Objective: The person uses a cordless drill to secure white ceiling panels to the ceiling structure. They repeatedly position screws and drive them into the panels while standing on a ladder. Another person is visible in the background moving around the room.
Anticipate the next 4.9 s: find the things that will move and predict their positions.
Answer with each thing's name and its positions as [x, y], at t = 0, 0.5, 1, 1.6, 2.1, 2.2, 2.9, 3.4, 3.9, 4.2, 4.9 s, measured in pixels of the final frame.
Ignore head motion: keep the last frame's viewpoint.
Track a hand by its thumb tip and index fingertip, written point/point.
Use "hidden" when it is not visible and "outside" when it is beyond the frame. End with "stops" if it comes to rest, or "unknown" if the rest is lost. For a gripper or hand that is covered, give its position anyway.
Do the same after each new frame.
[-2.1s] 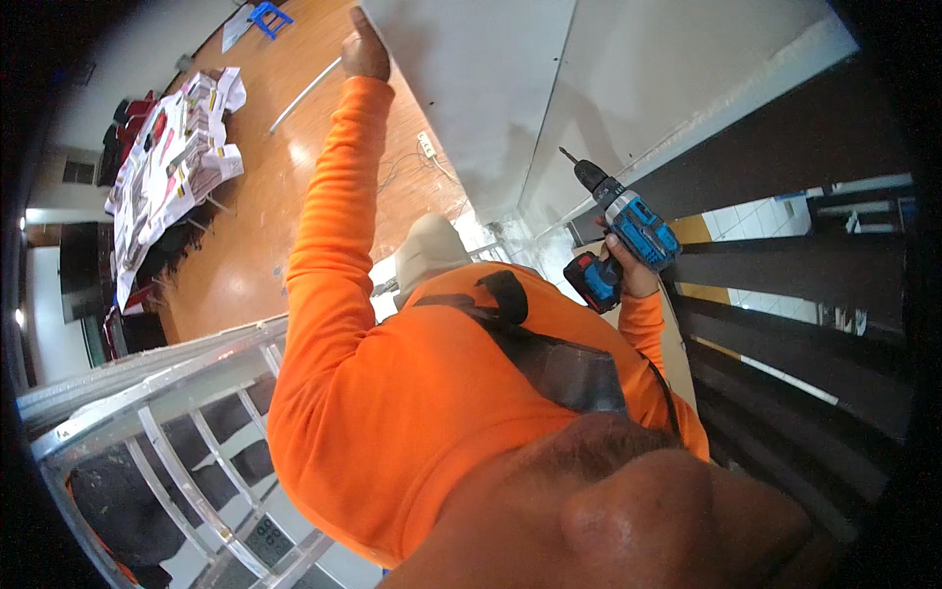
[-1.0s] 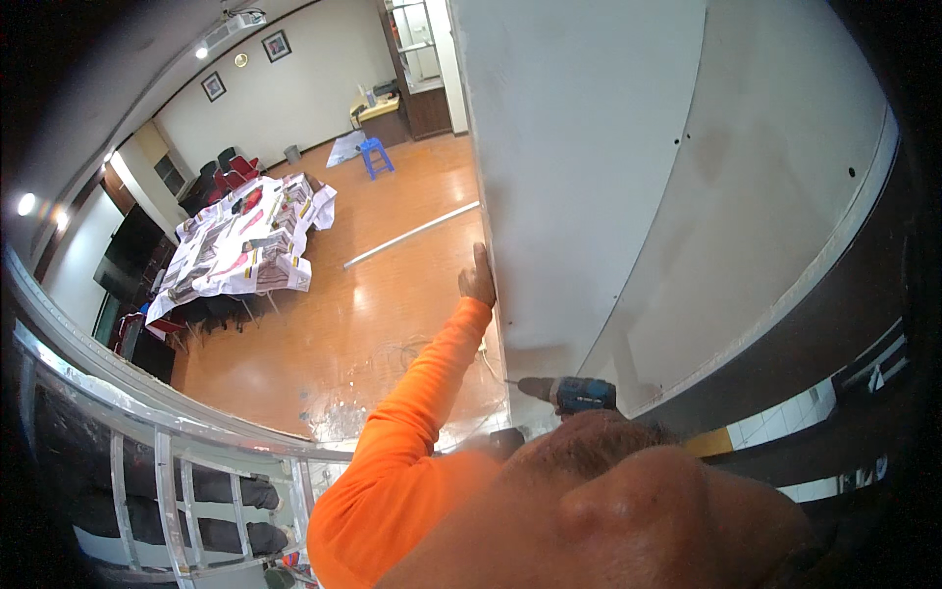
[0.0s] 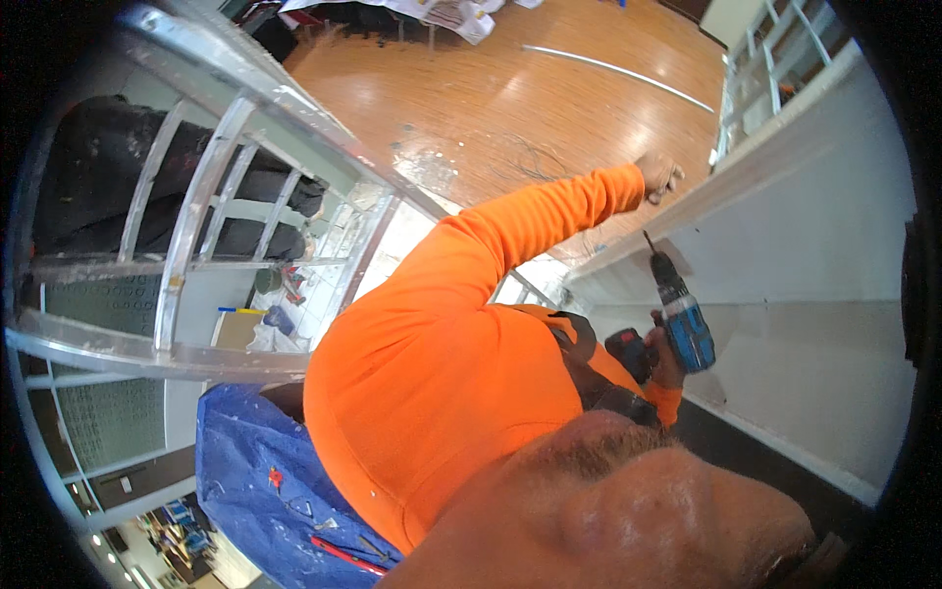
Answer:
blue and black cordless drill: [679, 324] [680, 289] [684, 325] [685, 368] [692, 378] [689, 373] [790, 385] [815, 380] [818, 388] [808, 403] [810, 408]
small black screw: hidden [641, 191] [674, 190] [706, 231] [724, 237] [724, 236] [844, 203] [857, 153] stops
left hand: [674, 173]/[682, 178] [643, 189]/[657, 172] [686, 160]/[703, 181] [721, 215]/[735, 229] [739, 219]/[750, 237] [746, 223]/[754, 237] [858, 188]/[868, 219] [864, 168]/[879, 198] [762, 74]/[756, 109] [778, 104]/[761, 124] [772, 105]/[755, 123]
right hand: [657, 332]/[660, 316] [653, 303]/[659, 284] [656, 318]/[678, 299] [658, 357]/[681, 344] [665, 363]/[688, 350] [660, 358]/[688, 351] [763, 352]/[789, 351] [784, 342]/[814, 340] [789, 337]/[819, 332] [798, 350]/[829, 349] [794, 364]/[829, 362]

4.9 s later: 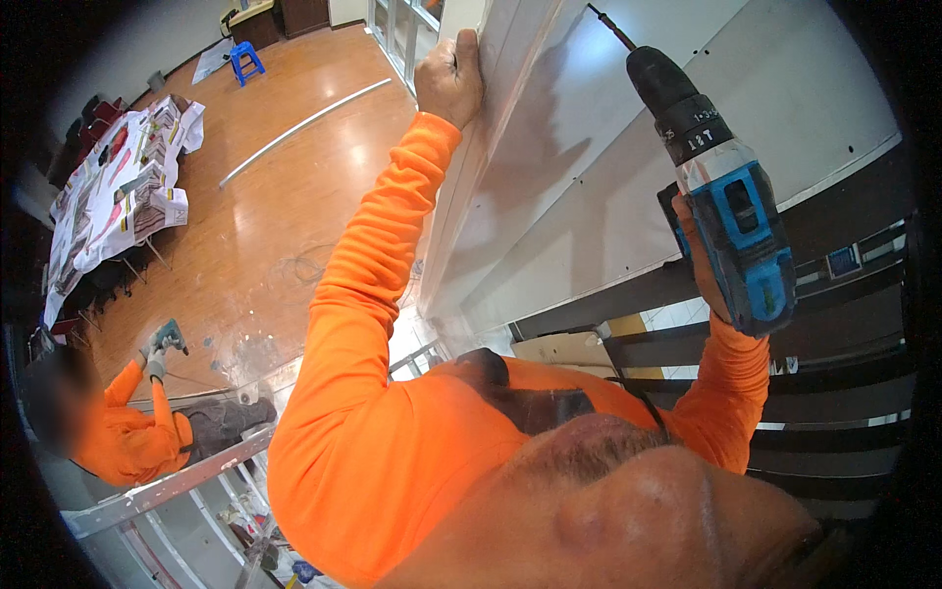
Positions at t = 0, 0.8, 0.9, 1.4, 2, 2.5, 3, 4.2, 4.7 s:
blue and black cordless drill: [727, 221] [736, 222] [737, 225] [730, 244] [736, 229] [731, 227] [744, 210] [525, 312] [539, 293]
left hand: [471, 36]/[462, 64] [474, 38]/[461, 71] [475, 38]/[461, 70] [464, 44]/[451, 80] [472, 45]/[456, 80] [472, 47]/[456, 77] [469, 43]/[455, 67] [473, 105]/[454, 104] [436, 100]/[430, 101]
right hand: [683, 209]/[707, 178] [736, 236]/[741, 190] [738, 237]/[744, 190] [719, 254]/[740, 196] [697, 223]/[728, 163] [687, 218]/[718, 149] [707, 240]/[735, 166] [525, 339]/[513, 312] [537, 316]/[527, 301]

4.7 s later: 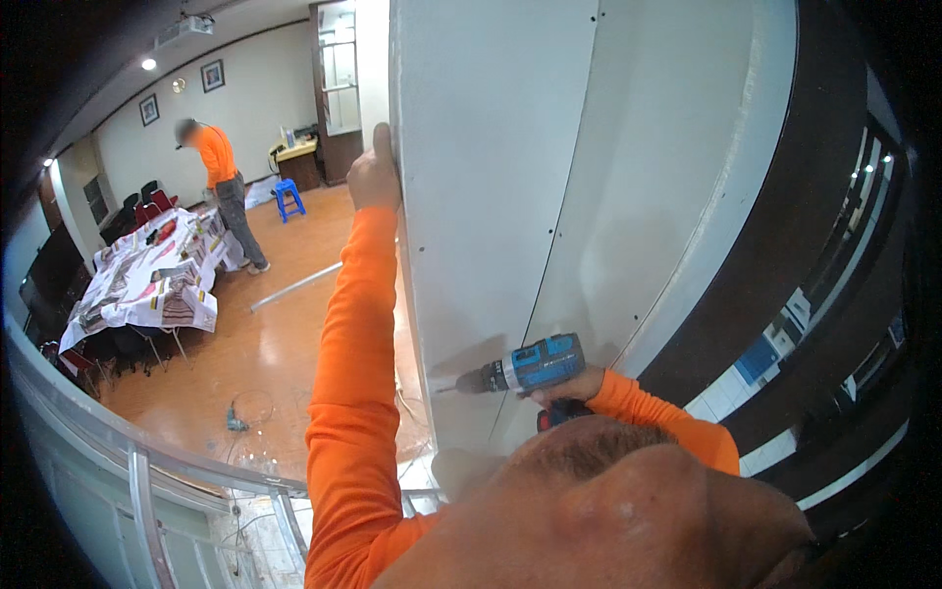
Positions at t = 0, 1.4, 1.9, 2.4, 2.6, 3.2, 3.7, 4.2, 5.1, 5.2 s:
blue and black cordless drill: [536, 368] [549, 441] [572, 485] [573, 480] [587, 457] [574, 422] [568, 415] [569, 418] [567, 441] [563, 444]
aluminium folding ladder: [162, 523] [162, 523] [331, 560] [318, 563] [315, 568] outside outside [188, 576] stops
right hand: [535, 398]/[522, 380] [561, 432]/[525, 407] [570, 502]/[538, 483] [566, 494]/[549, 478] [581, 468]/[567, 453] [570, 433]/[560, 418] [563, 429]/[552, 419] [565, 435]/[560, 421] [553, 448]/[556, 436] [549, 451]/[553, 439]

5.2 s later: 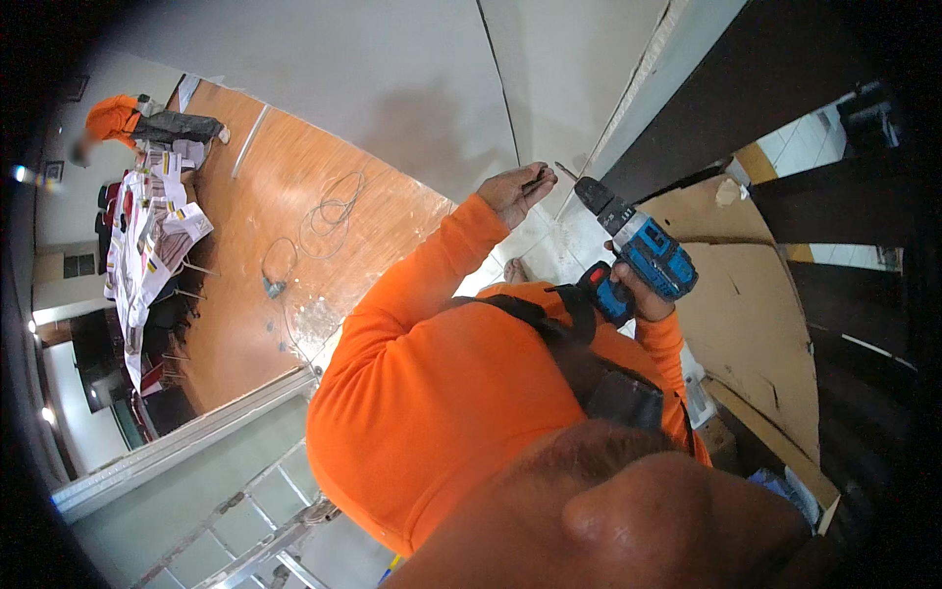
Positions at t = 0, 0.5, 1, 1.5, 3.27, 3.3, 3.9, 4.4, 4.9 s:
blue and black cordless drill: [643, 253] [661, 272] [662, 282] [617, 264] [545, 244] [547, 243] [526, 225] [532, 240] [533, 245]
left hand: [534, 166]/[545, 168] [516, 167]/[523, 166] [431, 177]/[440, 178] [426, 190]/[433, 193] [604, 362]/[605, 360] [600, 363]/[601, 360] [449, 324]/[448, 322] [443, 322]/[443, 317] [449, 304]/[450, 298]
right hand: [619, 268]/[624, 242] [635, 281]/[643, 258] [641, 290]/[642, 277] [592, 274]/[594, 251] [552, 250]/[543, 251] [552, 250]/[543, 251] [537, 225]/[518, 223] [540, 245]/[518, 228] [543, 255]/[524, 237]

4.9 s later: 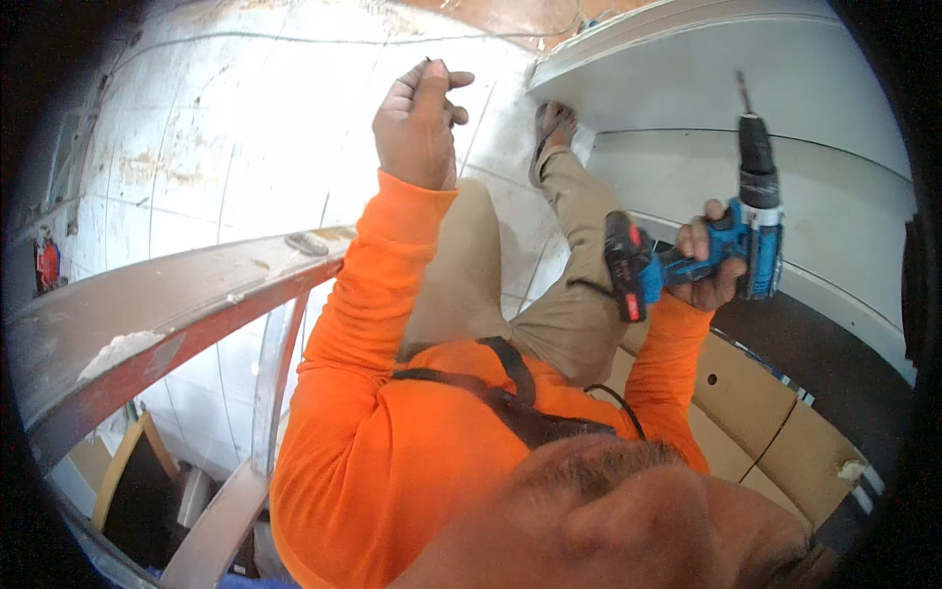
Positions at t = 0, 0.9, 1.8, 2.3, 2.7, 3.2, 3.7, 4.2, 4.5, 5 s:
blue and black cordless drill: [739, 236] [538, 208] [531, 186] [514, 169] [514, 164] [514, 161] [522, 158] stops
small black screw: [430, 60] [542, 71] [529, 113] [522, 104] [522, 103] [528, 99] [535, 96] stops
left hand: [441, 65]/[444, 65] [534, 64]/[536, 67] [533, 101]/[535, 108] [524, 113]/[521, 111] [525, 104]/[523, 108] [524, 99]/[512, 113] [534, 136]/[502, 159] [533, 135]/[502, 154] stops
right hand: [737, 271]/[729, 202] [550, 222]/[568, 167] [551, 201]/[549, 159] [532, 178]/[535, 148] [529, 171]/[533, 143] [531, 170]/[535, 140] [532, 169]/[538, 140] stops

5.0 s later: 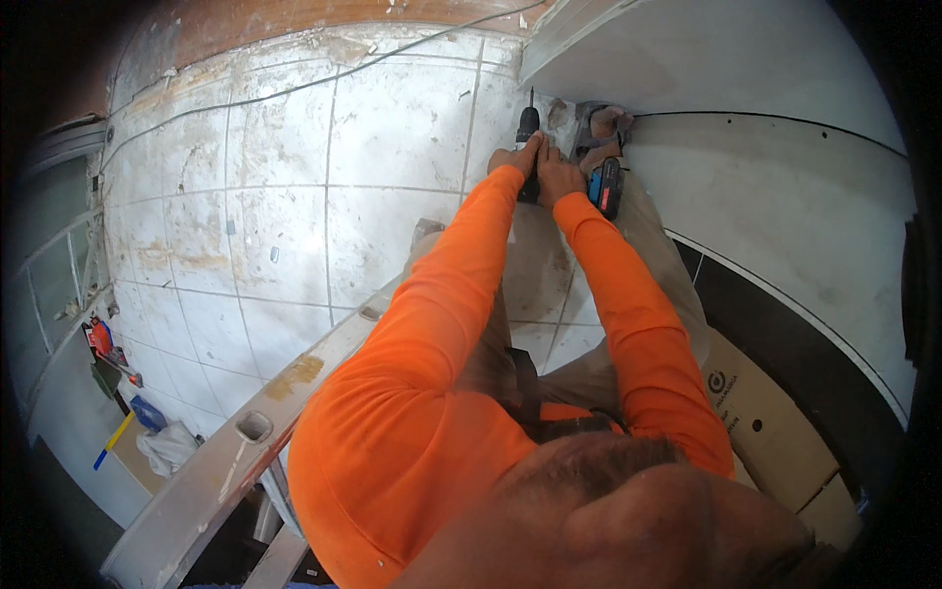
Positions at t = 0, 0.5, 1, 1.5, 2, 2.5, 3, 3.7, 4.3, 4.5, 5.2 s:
blue and black cordless drill: [534, 166] [536, 166] [537, 165] [537, 163] [537, 163] [536, 161] [532, 175] [551, 243] [561, 239] [561, 237] [588, 190]
small black screw: hidden hidden hidden hidden hidden hidden hidden [518, 121] [531, 114] [533, 113] [593, 58]
left hand: [541, 136]/[512, 163] [541, 135]/[511, 162] [542, 133]/[512, 159] [541, 130]/[512, 157] [541, 129]/[511, 156] [542, 128]/[512, 155] [484, 115]/[489, 124] [493, 99]/[501, 103] [521, 102]/[537, 106] [527, 103]/[540, 110] [585, 58]/[594, 67]
right hand: [549, 184]/[549, 137] [549, 184]/[550, 137] [550, 180]/[550, 134] [552, 171]/[550, 133] [552, 171]/[551, 132] [551, 175]/[550, 131] [554, 189]/[546, 143] [586, 253]/[565, 203] [593, 252]/[575, 201] [592, 252]/[575, 197] [621, 212]/[617, 155]

